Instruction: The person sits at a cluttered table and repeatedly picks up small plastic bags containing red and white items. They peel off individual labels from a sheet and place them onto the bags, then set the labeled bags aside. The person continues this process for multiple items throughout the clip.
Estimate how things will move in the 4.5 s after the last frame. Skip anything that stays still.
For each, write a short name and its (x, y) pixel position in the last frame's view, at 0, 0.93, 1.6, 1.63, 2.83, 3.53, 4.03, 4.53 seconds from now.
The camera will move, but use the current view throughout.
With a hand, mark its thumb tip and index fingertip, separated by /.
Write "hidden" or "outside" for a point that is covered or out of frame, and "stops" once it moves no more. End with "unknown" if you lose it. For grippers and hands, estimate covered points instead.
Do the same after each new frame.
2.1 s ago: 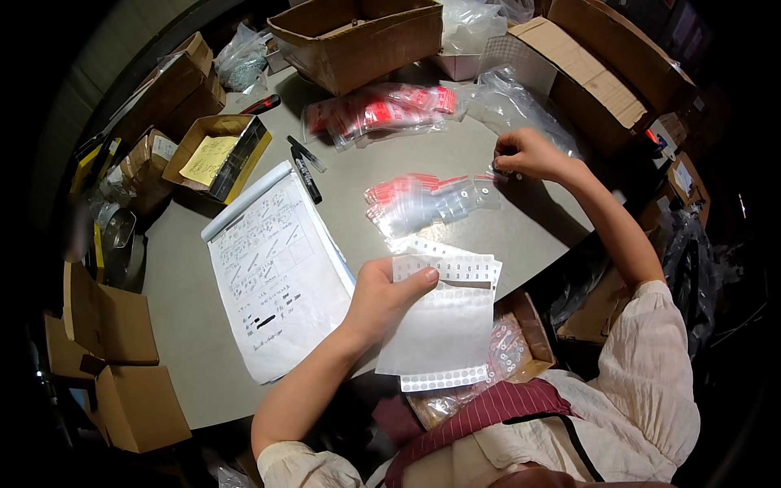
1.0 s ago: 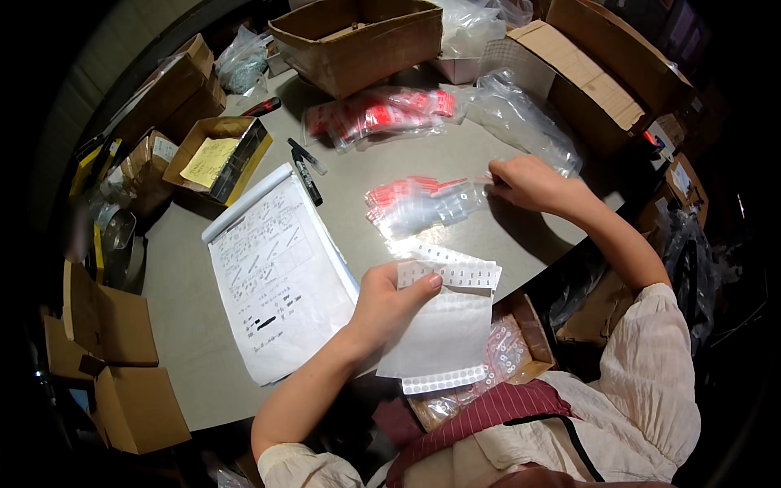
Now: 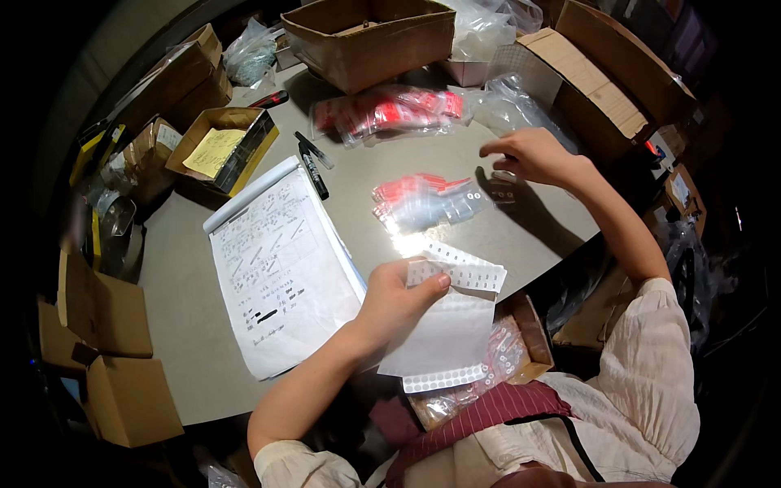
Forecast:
white label sheet with printed rows: (447, 321) (444, 324) (447, 312) (446, 309) (428, 303) (440, 300) (445, 318) (442, 306)
white label sheet with dot grid: (444, 378) (440, 380) (457, 366) (459, 364) (449, 364) (426, 230) (444, 247) (437, 240)
small clear zip bag with red stripe: (504, 177) (514, 181) (521, 187) (520, 188) hidden hidden hidden hidden
left hand: (446, 281)/(449, 271) (443, 282)/(448, 278) (425, 267)/(429, 262) (417, 262)/(421, 256) (389, 241)/(394, 237) (418, 267)/(416, 258) (429, 277)/(432, 266) (411, 267)/(415, 252)
right hand: (499, 170)/(489, 154) (536, 184)/(515, 170) (534, 226)/(528, 185) (532, 239)/(528, 189) (541, 271)/(529, 277) (474, 235)/(463, 218) (471, 264)/(448, 221) (484, 247)/(470, 209)

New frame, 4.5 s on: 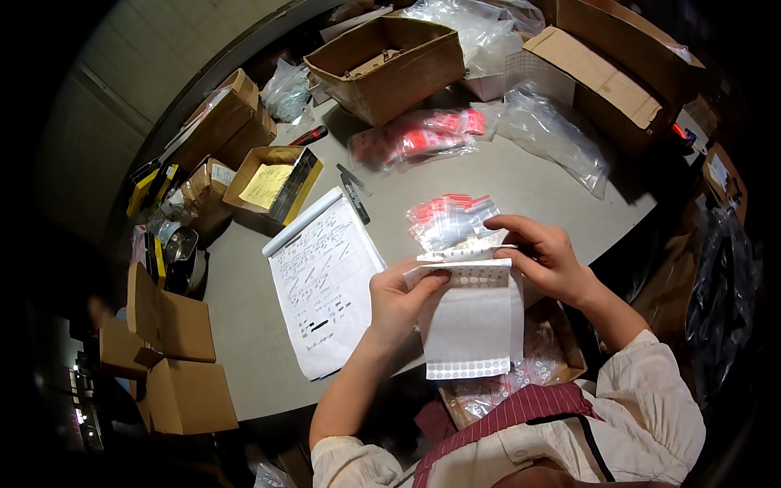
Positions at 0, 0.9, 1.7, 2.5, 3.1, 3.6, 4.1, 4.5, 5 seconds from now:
white label sheet with printed rows: (470, 314) (467, 314) (470, 308) (469, 320) (458, 321) (479, 340) (480, 324) stops
white label sheet with dot grid: (464, 254) (477, 362) (437, 366) (422, 363) (423, 369) (438, 380) (451, 368) stops
left hand: (441, 279)/(445, 265) (440, 270)/(442, 262) (438, 260)/(440, 265) (447, 270)/(450, 273) (449, 266)/(452, 273) (461, 302)/(465, 296) (459, 281)/(460, 277) stops
right hand: (508, 257)/(491, 223) (481, 278)/(462, 249) (476, 268)/(473, 244) (480, 273)/(480, 271) (494, 275)/(490, 258) (492, 295)/(481, 274) (497, 278)/(477, 263) (487, 283)/(472, 269) (476, 283)/(473, 275)

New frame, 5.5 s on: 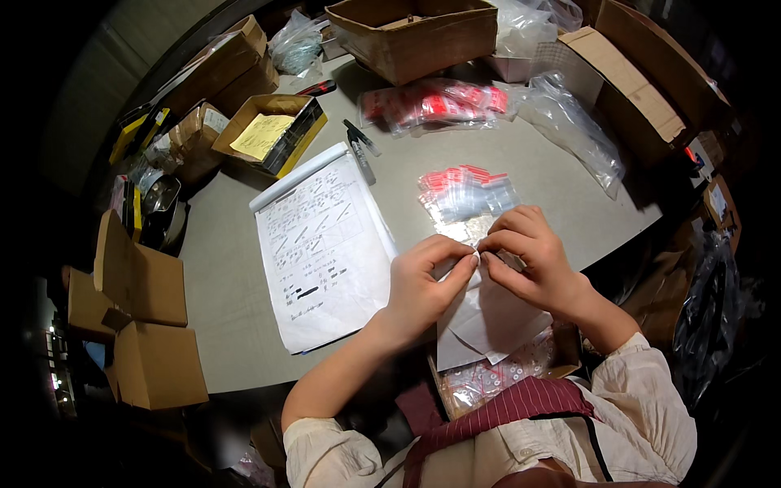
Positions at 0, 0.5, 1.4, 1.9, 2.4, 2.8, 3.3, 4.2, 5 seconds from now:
white label sheet with printed rows: (493, 309) (492, 312) (491, 304) (491, 310) (483, 319) (476, 315) (483, 315) (476, 318) (477, 320)
white label sheet with dot grid: (454, 350) (453, 352) (454, 347) (451, 350) (435, 355) (423, 355) (441, 354) (430, 356) (432, 356)

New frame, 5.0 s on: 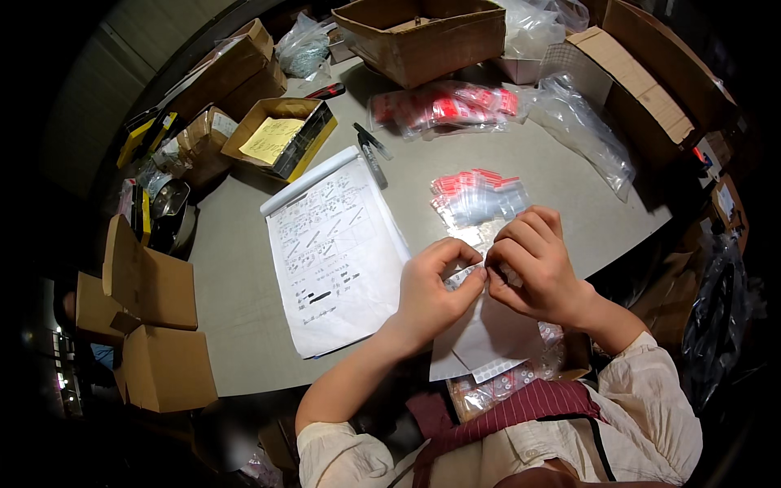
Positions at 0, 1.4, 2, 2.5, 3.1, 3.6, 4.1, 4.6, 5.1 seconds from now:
white label sheet with printed rows: (491, 325) (492, 323) (488, 326) (489, 316) (494, 312) (502, 308) (540, 317) (547, 346) (545, 345)
white label sheet with dot grid: (445, 361) (460, 358) (447, 362) (455, 362) (471, 357) (472, 284) (477, 293) stops
left hand: (479, 274)/(472, 267) (479, 271)/(471, 264) (474, 273)/(468, 269) (472, 268)/(471, 263) (478, 270)/(478, 262) (449, 255)/(460, 227) (408, 254)/(401, 224) (514, 329)/(516, 323) (510, 319)/(506, 318)
right hand: (497, 273)/(507, 263) (499, 269)/(505, 257) (492, 276)/(501, 266) (501, 268)/(502, 250) (511, 263)/(507, 240) (541, 263)/(544, 248) (548, 267)/(546, 253) (541, 315)/(535, 293) (551, 311)/(556, 295)

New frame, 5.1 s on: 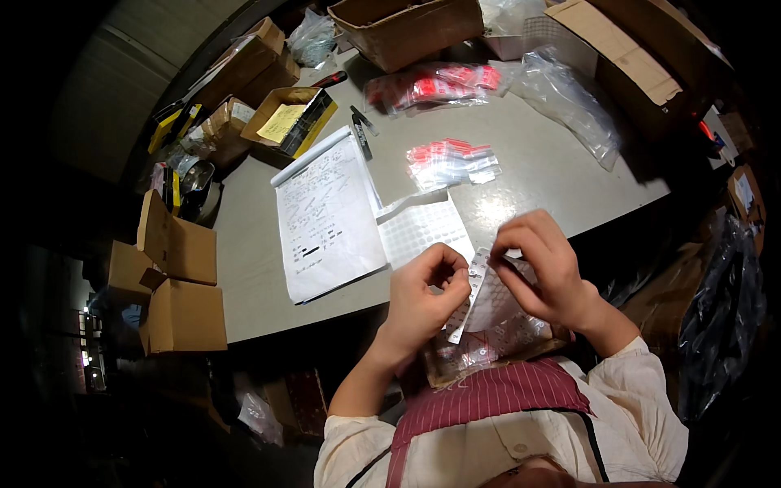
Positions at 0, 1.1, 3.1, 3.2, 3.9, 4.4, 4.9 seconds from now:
white label sheet with printed rows: (494, 301) (474, 324) (471, 319) stops
left hand: (464, 274)/(461, 273) (455, 290)/(450, 284) (450, 282)/(449, 277) (451, 282)/(449, 277) (459, 278)/(457, 275) stops
right hand: (498, 266)/(496, 248) (474, 293)/(473, 279) (472, 283)/(470, 271) (472, 284)/(471, 271) (479, 280)/(476, 268) (478, 278)/(480, 270) (484, 279)/(484, 269)

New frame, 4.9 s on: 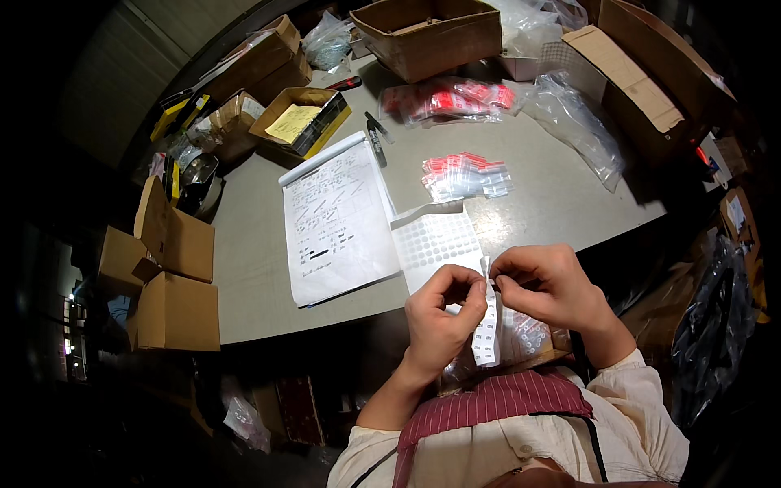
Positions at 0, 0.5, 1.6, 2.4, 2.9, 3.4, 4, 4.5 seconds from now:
white label sheet with printed rows: (491, 323) (491, 323) (488, 322) (465, 280) (472, 292) stops
small white label piece: hidden hidden (496, 280) (478, 253) (473, 259) (471, 272) (473, 279) (466, 274)
left hand: (481, 287)/(479, 284) (483, 288)/(479, 286) (484, 287)/(479, 285) (413, 223)/(408, 221) (465, 264)/(464, 260) (461, 270)/(460, 265) (466, 279)/(464, 272) (453, 272)/(452, 269)
right hand: (501, 287)/(501, 278) (505, 289)/(509, 282) (507, 285)/(509, 276) (484, 257)/(487, 254) (479, 263)/(487, 257) (479, 269)/(483, 263) (484, 279)/(482, 271) (477, 273)/(475, 266)

